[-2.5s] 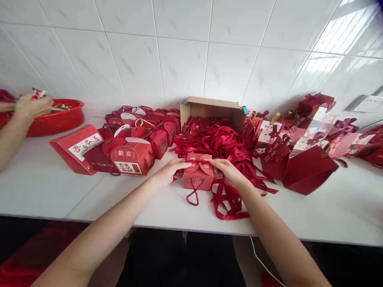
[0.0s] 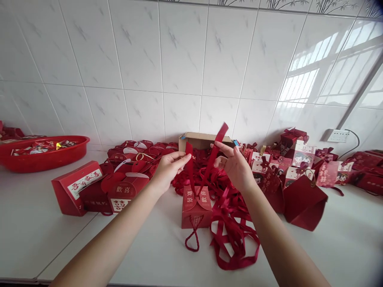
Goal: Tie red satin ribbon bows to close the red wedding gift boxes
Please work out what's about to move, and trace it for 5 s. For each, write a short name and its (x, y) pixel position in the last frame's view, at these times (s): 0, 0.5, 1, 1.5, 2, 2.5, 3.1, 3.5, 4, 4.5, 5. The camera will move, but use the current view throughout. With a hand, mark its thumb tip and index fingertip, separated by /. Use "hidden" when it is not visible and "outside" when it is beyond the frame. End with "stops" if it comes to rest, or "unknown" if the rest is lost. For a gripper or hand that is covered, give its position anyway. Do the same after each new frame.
red satin ribbon: (197, 188) (197, 193) (195, 193) (195, 192) (192, 191) (191, 192) (191, 193) (191, 193) (190, 187) (193, 185) (192, 191)
left hand: (193, 156)/(190, 160) (190, 161)/(187, 171) (190, 197)/(189, 194) (194, 192)/(194, 193) (189, 191)/(190, 193) (184, 191)/(185, 194) (185, 193)/(183, 195) (185, 179)/(178, 184) (194, 145)/(203, 146) (195, 143)/(204, 148) (186, 194)/(186, 193)
right hand: (234, 145)/(214, 143) (228, 157)/(224, 157) (197, 205)/(196, 177) (194, 207)/(191, 186) (194, 206)/(192, 183) (194, 206)/(193, 184) (208, 180)/(209, 183) (216, 178)/(213, 177) (212, 152)/(212, 148) (213, 149)/(210, 146) (195, 210)/(196, 182)

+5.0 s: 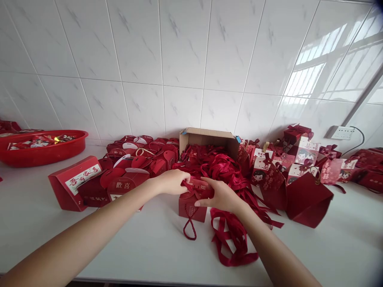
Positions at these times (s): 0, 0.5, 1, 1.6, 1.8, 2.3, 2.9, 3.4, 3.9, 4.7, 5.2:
small red gift box with cord handle: (194, 202) (193, 203) (193, 202) (194, 201) (196, 200) (196, 200) (196, 200) (196, 200) (202, 199) (203, 201) (199, 201)
red satin ribbon: (193, 187) (197, 189) (195, 186) (194, 187) (195, 188) (198, 187) (195, 181) (198, 177) (202, 186) (204, 190) (201, 194)
left hand: (187, 190)/(187, 189) (195, 198)/(196, 192) (196, 185)/(182, 187) (188, 181)/(187, 174) (177, 159)/(173, 162) (165, 164)/(162, 169) (182, 137)/(185, 139) (202, 135)/(205, 135) (186, 174)/(178, 177) (198, 186)/(185, 191) (195, 189)/(182, 189)
right hand: (197, 207)/(198, 178) (194, 202)/(194, 187) (194, 201)/(198, 180) (204, 189)/(204, 175) (229, 165)/(230, 172) (243, 171)/(244, 175) (228, 140)/(229, 143) (211, 128)/(210, 133) (228, 164)/(234, 173) (210, 191)/(220, 200) (210, 192)/(219, 201)

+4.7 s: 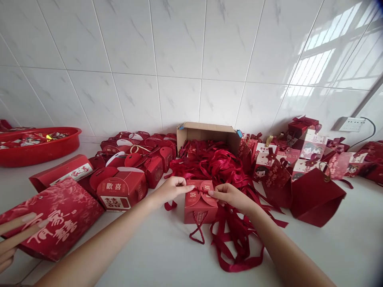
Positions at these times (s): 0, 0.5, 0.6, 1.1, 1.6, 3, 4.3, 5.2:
small red gift box with cord handle: (200, 204) (195, 204) (194, 203) (194, 207) (195, 210) (197, 213) (195, 215) (191, 217)
left hand: (195, 186)/(181, 191) (191, 189)/(178, 190) (191, 189)/(177, 190) (194, 195)/(195, 186) (200, 180)/(199, 187) (215, 173)/(219, 170) (196, 196)/(195, 195) (191, 195)/(193, 192)
right hand: (208, 191)/(219, 200) (208, 193)/(217, 201) (208, 194)/(219, 202) (212, 189)/(205, 186) (207, 188)/(208, 179) (199, 193)/(207, 205) (202, 194)/(198, 193) (197, 195)/(194, 201)

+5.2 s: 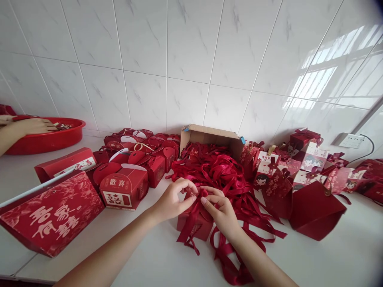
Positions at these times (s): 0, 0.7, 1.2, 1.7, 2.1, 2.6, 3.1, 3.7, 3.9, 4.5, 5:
red satin ribbon: (199, 197) (201, 198) (200, 197) (195, 205) (195, 204) (196, 204) (196, 203) (196, 201) (196, 201) (205, 201) (207, 202)
left hand: (195, 197)/(197, 194) (195, 197)/(198, 199) (195, 200)/(199, 200) (195, 197)/(200, 203) (191, 201)/(196, 203) (196, 198)/(193, 200) (202, 195)/(194, 198) (205, 201)/(192, 196) (207, 198)/(196, 200) (208, 201)/(192, 200) (208, 202)/(199, 202)
right hand: (201, 198)/(197, 204) (212, 202)/(207, 194) (206, 194)/(200, 189) (213, 208)/(192, 210) (214, 209)/(192, 211) (211, 209)/(192, 211) (213, 211)/(191, 212) (209, 209)/(192, 211) (210, 208)/(192, 212) (213, 196)/(218, 199) (217, 192)/(224, 195)

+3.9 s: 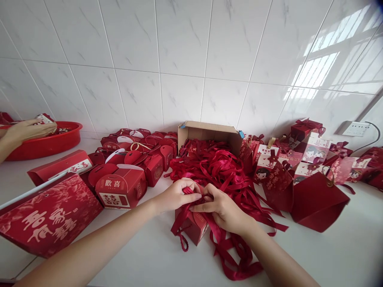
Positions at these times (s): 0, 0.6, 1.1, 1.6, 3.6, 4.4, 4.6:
red satin ribbon: (192, 199) (201, 198) (203, 200) (202, 197) (188, 196) stops
left hand: (203, 195)/(192, 198) (204, 198)/(188, 199) (204, 199)/(195, 200) (203, 201)/(197, 196) (191, 187)/(185, 196) (189, 185)/(181, 193) (188, 186)/(180, 194)
right hand: (206, 205)/(189, 211) (209, 193)/(214, 196) (213, 189)/(221, 191) (211, 188)/(213, 194) (194, 199)/(193, 197) (194, 199)/(195, 203) (194, 199)/(193, 203)

